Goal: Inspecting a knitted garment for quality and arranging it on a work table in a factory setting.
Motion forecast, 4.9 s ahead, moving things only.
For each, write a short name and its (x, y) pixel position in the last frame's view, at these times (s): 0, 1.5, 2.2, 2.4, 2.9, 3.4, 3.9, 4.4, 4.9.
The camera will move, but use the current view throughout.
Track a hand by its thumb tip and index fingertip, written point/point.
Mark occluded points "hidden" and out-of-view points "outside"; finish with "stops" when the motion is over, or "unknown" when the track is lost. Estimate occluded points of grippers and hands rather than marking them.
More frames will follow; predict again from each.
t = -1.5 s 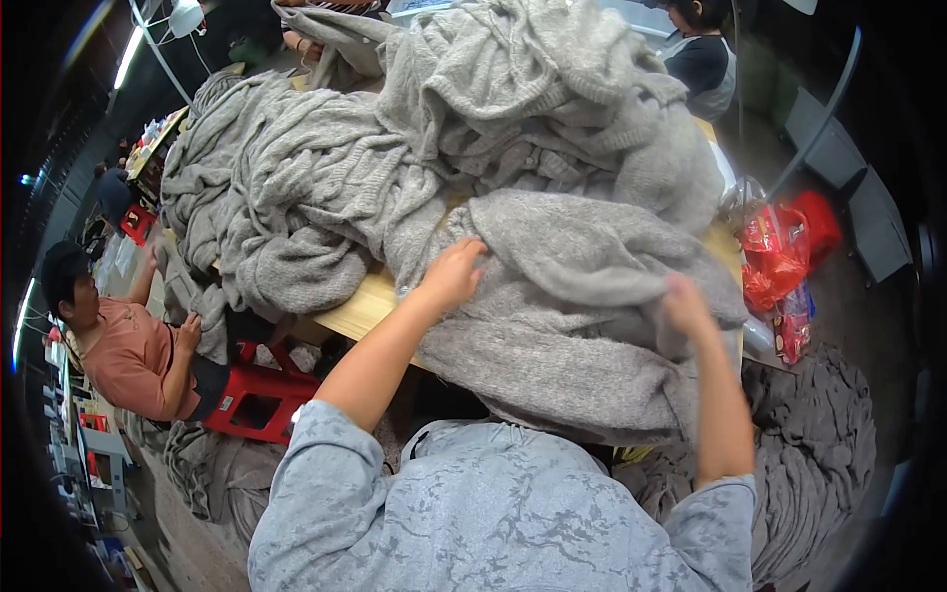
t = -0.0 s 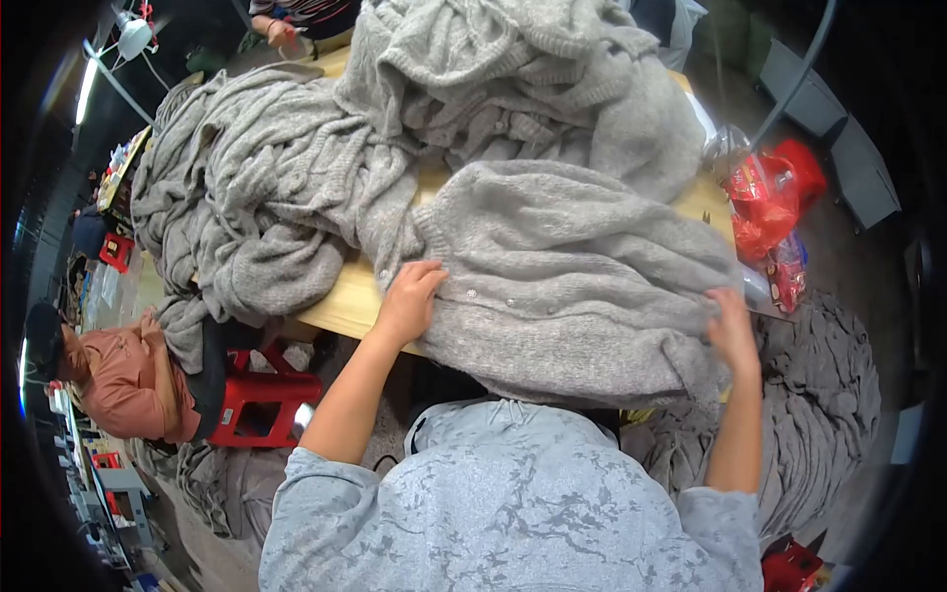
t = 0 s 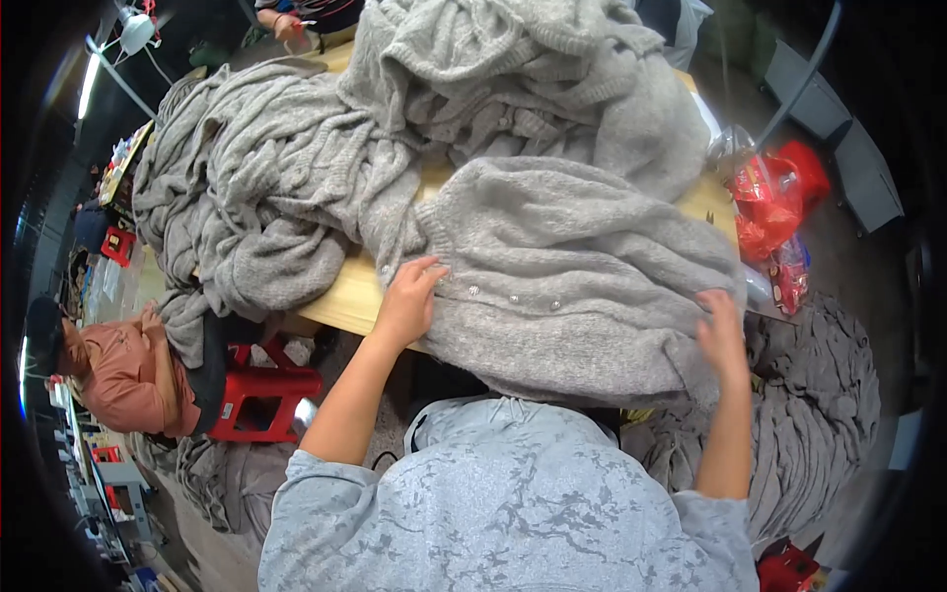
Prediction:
left hand: (426, 292)/(438, 274) (435, 341)/(439, 333) (439, 320)/(440, 306) (442, 310)/(440, 296) (442, 318)/(444, 305) (446, 315)/(447, 298) (448, 316)/(445, 306) (455, 325)/(450, 320) (455, 316)/(451, 311)
right hand: (703, 323)/(700, 299) (452, 339)/(459, 336) (451, 282)/(441, 271) (452, 276)/(446, 273) (455, 296)/(457, 285) (452, 292)/(460, 298) (453, 318)/(461, 301) (463, 321)/(461, 311) (466, 306)/(465, 309)

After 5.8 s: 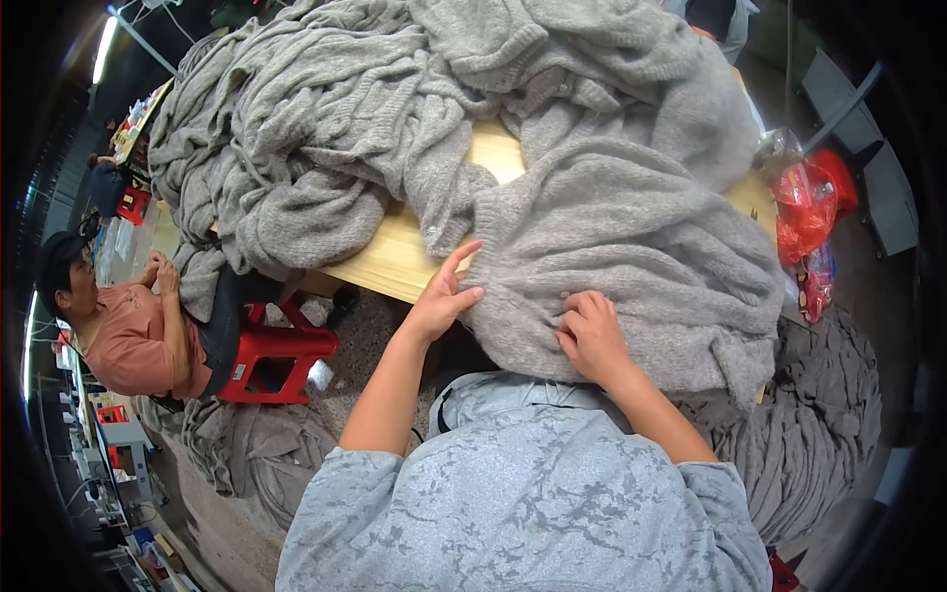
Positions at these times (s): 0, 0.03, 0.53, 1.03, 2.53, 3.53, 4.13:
left hand: (488, 300)/(486, 249) (486, 298)/(485, 248) (496, 303)/(504, 278) (503, 309)/(506, 297) (505, 318)/(511, 307) (504, 318)/(510, 307) (505, 306)/(512, 285)
right hand: (562, 334)/(565, 316) (564, 336)/(567, 319) (558, 337)/(562, 319) (513, 318)/(523, 302) (526, 290)/(527, 284) (520, 293)/(525, 289) (513, 296)/(517, 289)

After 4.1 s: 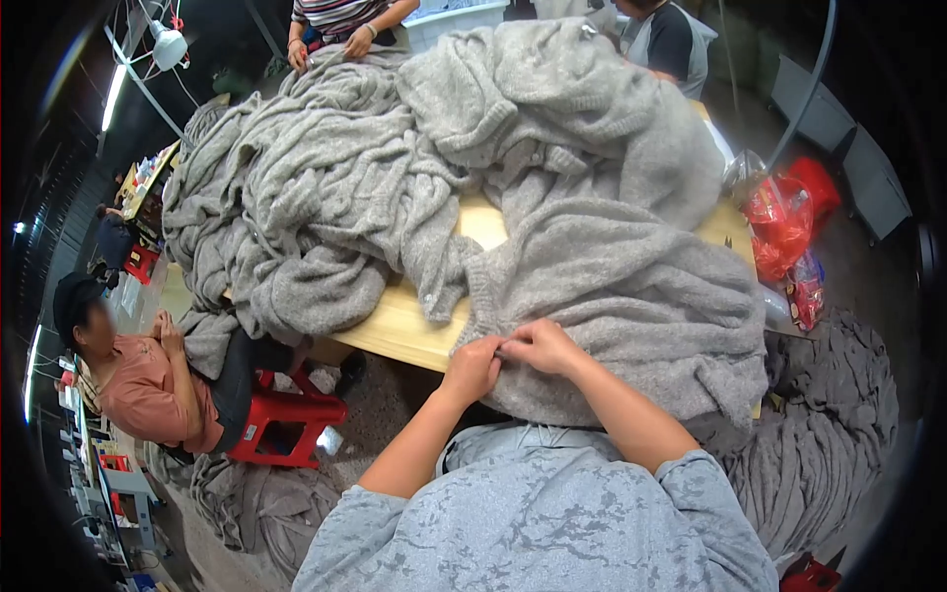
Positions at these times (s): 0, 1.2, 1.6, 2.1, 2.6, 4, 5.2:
left hand: (499, 361)/(503, 341) (504, 354)/(503, 352) (508, 354)/(504, 349) (507, 357)/(505, 347) (506, 361)/(505, 355) (531, 364)/(528, 355) (530, 382)/(538, 374)
right hand: (504, 351)/(509, 345) (523, 350)/(518, 349) (522, 349)/(521, 342) (520, 347)/(522, 337) (524, 353)/(526, 353) (538, 371)/(545, 363) (553, 359)/(552, 349)

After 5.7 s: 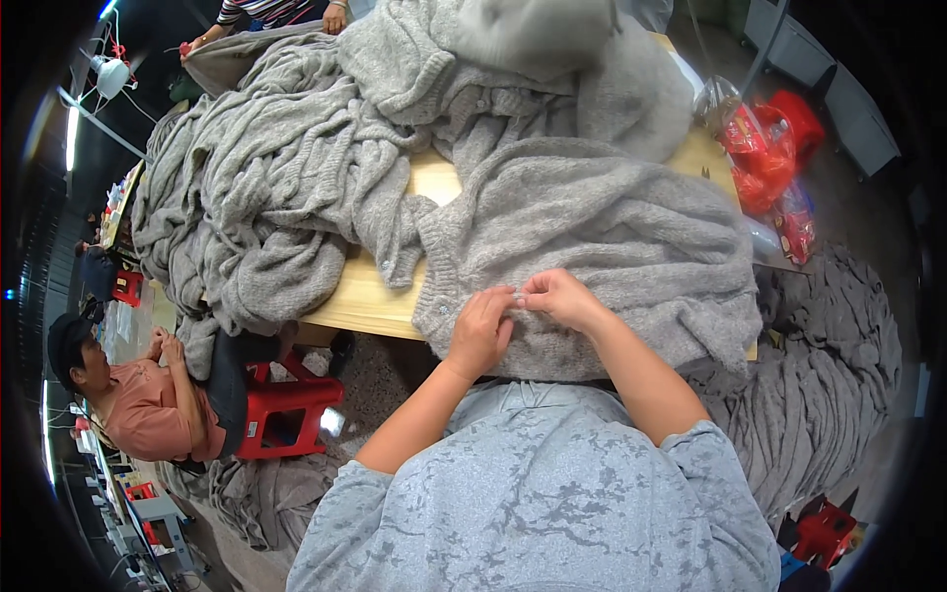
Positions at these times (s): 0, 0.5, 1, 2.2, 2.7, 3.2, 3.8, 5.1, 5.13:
left hand: (508, 319)/(515, 305) (504, 323)/(504, 311) (512, 322)/(510, 317) (517, 320)/(519, 312) (512, 313)/(513, 314) (508, 312)/(511, 312) (508, 303)/(514, 303) (534, 319)/(530, 319) (534, 318)/(529, 319)
right hand: (520, 301)/(528, 306) (524, 320)/(523, 307) (530, 316)/(525, 308) (536, 314)/(531, 314) (530, 314)/(529, 306) (528, 304)/(526, 301) (524, 303)/(525, 295) (538, 334)/(545, 321) (538, 332)/(545, 320)

